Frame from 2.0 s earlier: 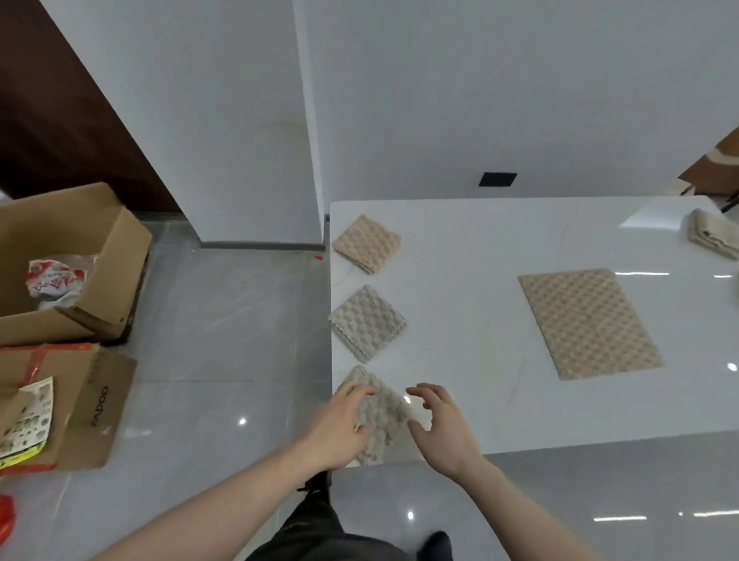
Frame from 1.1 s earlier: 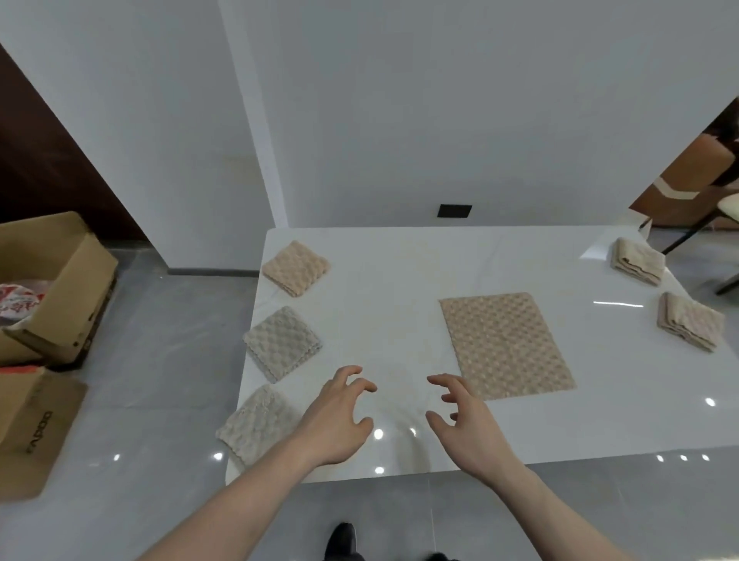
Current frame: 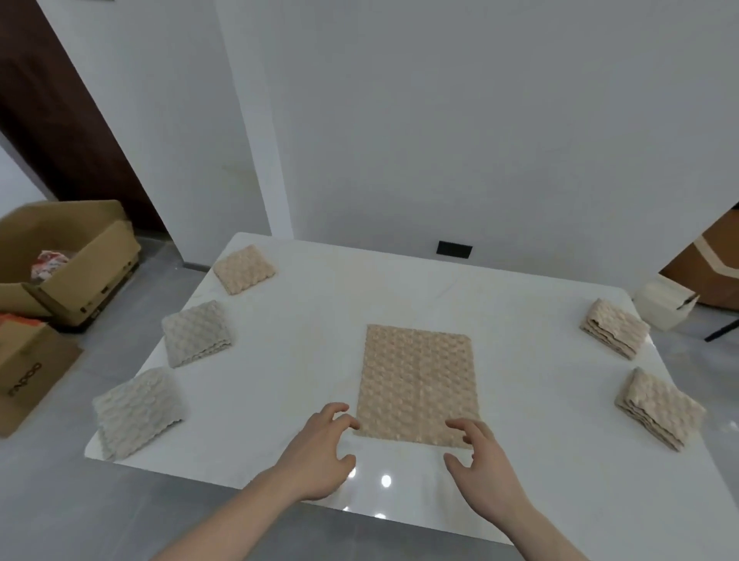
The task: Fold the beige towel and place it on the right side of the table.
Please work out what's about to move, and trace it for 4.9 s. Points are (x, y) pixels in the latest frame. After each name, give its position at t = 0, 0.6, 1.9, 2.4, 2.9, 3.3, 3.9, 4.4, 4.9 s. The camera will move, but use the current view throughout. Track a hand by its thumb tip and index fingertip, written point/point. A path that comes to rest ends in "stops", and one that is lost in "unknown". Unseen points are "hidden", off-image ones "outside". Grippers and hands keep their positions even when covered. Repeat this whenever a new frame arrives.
beige towel: (417, 384) (417, 384) (412, 474) (414, 512) (415, 499) (413, 469) (413, 482) (409, 524) (412, 542)
left hand: (352, 450)/(361, 419) (387, 438)/(392, 403) (360, 485)/(362, 484) (355, 481)/(364, 485) (363, 411)/(347, 431) (366, 379)/(352, 402) (364, 405)/(369, 399) (351, 446)/(351, 451) (366, 458)/(366, 441)
right hand: (448, 458)/(444, 425) (444, 446)/(445, 420) (429, 546)/(441, 511) (516, 500)/(506, 504) (498, 438)/(499, 449) (484, 407)/(484, 421) (500, 435)/(479, 429) (480, 496)/(464, 497) (462, 497)/(455, 498)

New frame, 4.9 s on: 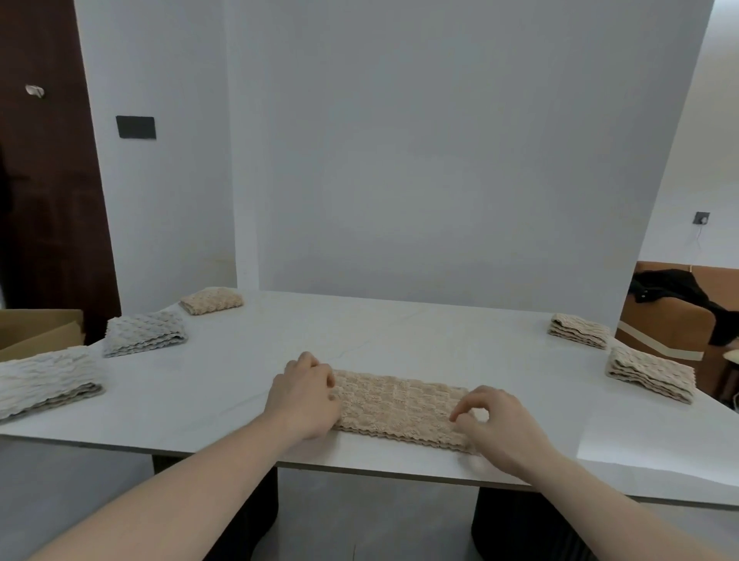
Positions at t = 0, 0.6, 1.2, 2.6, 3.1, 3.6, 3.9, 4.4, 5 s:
beige towel: (400, 409) (393, 400) (393, 400) (372, 396) (354, 403) (351, 396) (345, 396) (345, 396) (351, 396)
left hand: (337, 392)/(337, 382) (409, 409)/(396, 378) (338, 395)/(321, 370) (324, 391)/(320, 366) (314, 378)/(326, 383) (319, 384)/(318, 394) (314, 378)/(314, 355) (328, 397)/(331, 371) (315, 381)/(312, 387)
right hand: (460, 418)/(452, 425) (434, 411)/(442, 383) (437, 411)/(447, 382) (414, 345)/(432, 326) (347, 364)/(365, 337) (382, 367)/(372, 342) (357, 394)/(363, 369) (358, 400)/(367, 377) (381, 384)/(386, 387)

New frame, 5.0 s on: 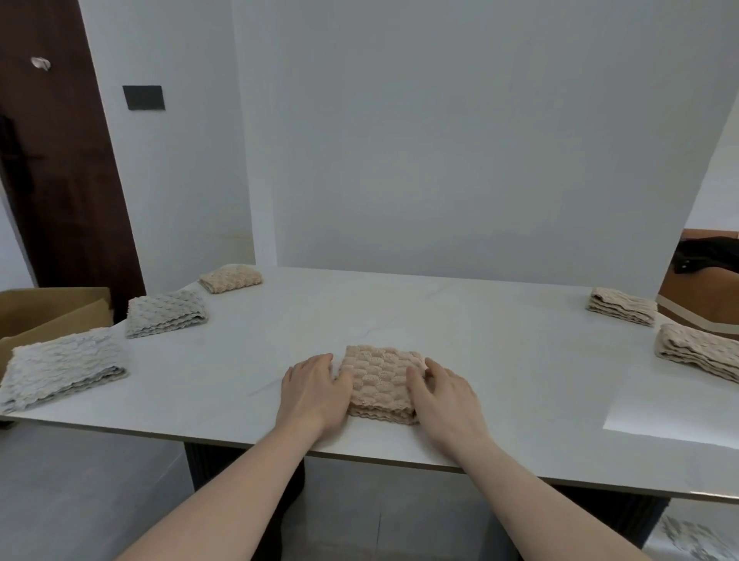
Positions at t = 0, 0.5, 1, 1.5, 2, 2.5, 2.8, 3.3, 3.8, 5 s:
beige towel: (381, 381) (381, 387) (385, 367) (480, 290) (640, 309) (724, 345) outside outside outside hidden
left hand: (342, 365)/(339, 370) (353, 380)/(354, 368) (363, 367)/(351, 348) (455, 270)/(431, 255) (634, 295)/(593, 278) (728, 333)/(688, 314) outside/(734, 332) outside outside/(709, 374) (623, 289)/(598, 294)
right hand: (414, 369)/(418, 370) (405, 385)/(420, 348) (416, 364)/(424, 346) (540, 268)/(521, 254) (718, 273)/(676, 261) outside outside outside outside (641, 301)/(642, 309)

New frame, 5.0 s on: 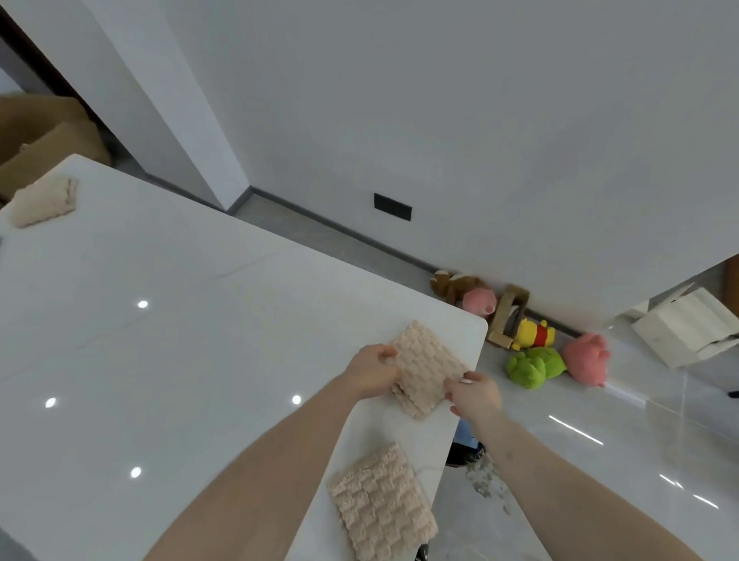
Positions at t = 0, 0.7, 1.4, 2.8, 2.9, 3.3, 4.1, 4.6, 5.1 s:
beige towel: (425, 368) (439, 339) stops
beige towel: (383, 505) (383, 505) (385, 501) (405, 433) (407, 434) (411, 432) (407, 422) stops
left hand: (398, 375)/(394, 352) (396, 381)/(412, 349) (340, 504)/(347, 462) (369, 473)/(370, 434) (364, 474)/(368, 427) (368, 493)/(381, 440) outside outside outside
right hand: (446, 380)/(462, 377) (445, 376)/(449, 347) (426, 539)/(449, 502) (443, 443)/(452, 430) (434, 451)/(449, 423) (418, 490)/(424, 455) outside outside outside

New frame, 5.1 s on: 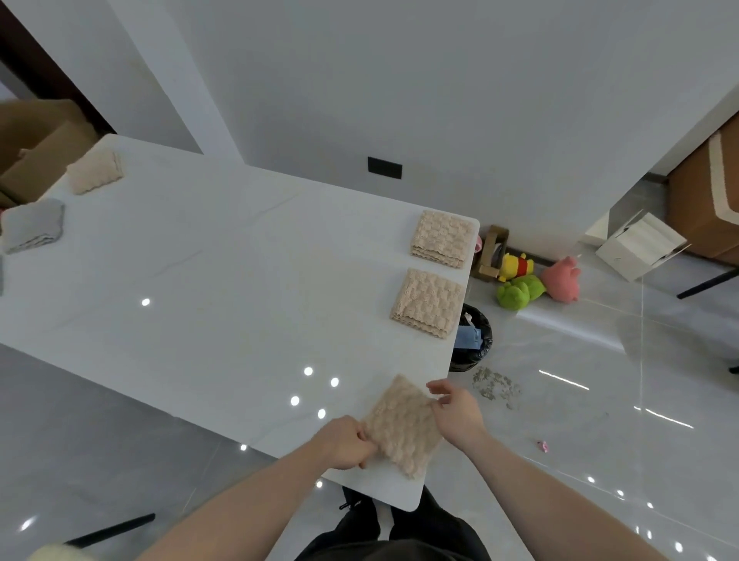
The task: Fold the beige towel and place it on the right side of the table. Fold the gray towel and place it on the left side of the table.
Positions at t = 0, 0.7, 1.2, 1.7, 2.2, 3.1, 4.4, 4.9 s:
beige towel: (404, 425) (410, 409) (412, 407) (414, 407) (405, 404) hidden hidden hidden
left hand: (371, 448)/(365, 458) (371, 402)/(380, 393) (382, 402)/(382, 373) (391, 424)/(398, 393) (275, 409)/(283, 380) outside outside outside
right hand: (434, 400)/(428, 387) (437, 403)/(440, 397) (437, 412)/(441, 374) (442, 442)/(426, 401) (338, 413)/(330, 380) (20, 339)/(21, 312) outside outside

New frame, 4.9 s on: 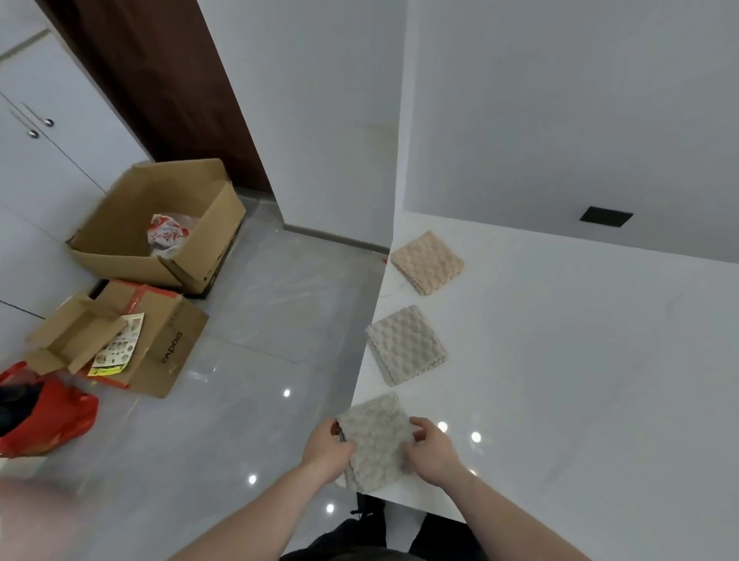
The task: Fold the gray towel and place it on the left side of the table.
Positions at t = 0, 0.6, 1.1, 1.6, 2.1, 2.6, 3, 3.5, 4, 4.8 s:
left hand: (351, 445)/(354, 433) (358, 423)/(369, 385) (361, 444)/(379, 416) (375, 347)/(378, 332) (388, 348)/(390, 333) (387, 355)/(392, 338) (375, 365)/(392, 330) (378, 359)/(394, 342) (412, 270)/(413, 265) (408, 266)/(412, 253)
right hand: (404, 442)/(410, 420) (416, 455)/(425, 419) (408, 463)/(405, 425) (438, 393)/(452, 374) (434, 366)/(453, 357) (438, 332)/(447, 313) (439, 362)/(435, 326) (432, 368)/(422, 340) (455, 294)/(462, 276) (452, 271)/(448, 243)

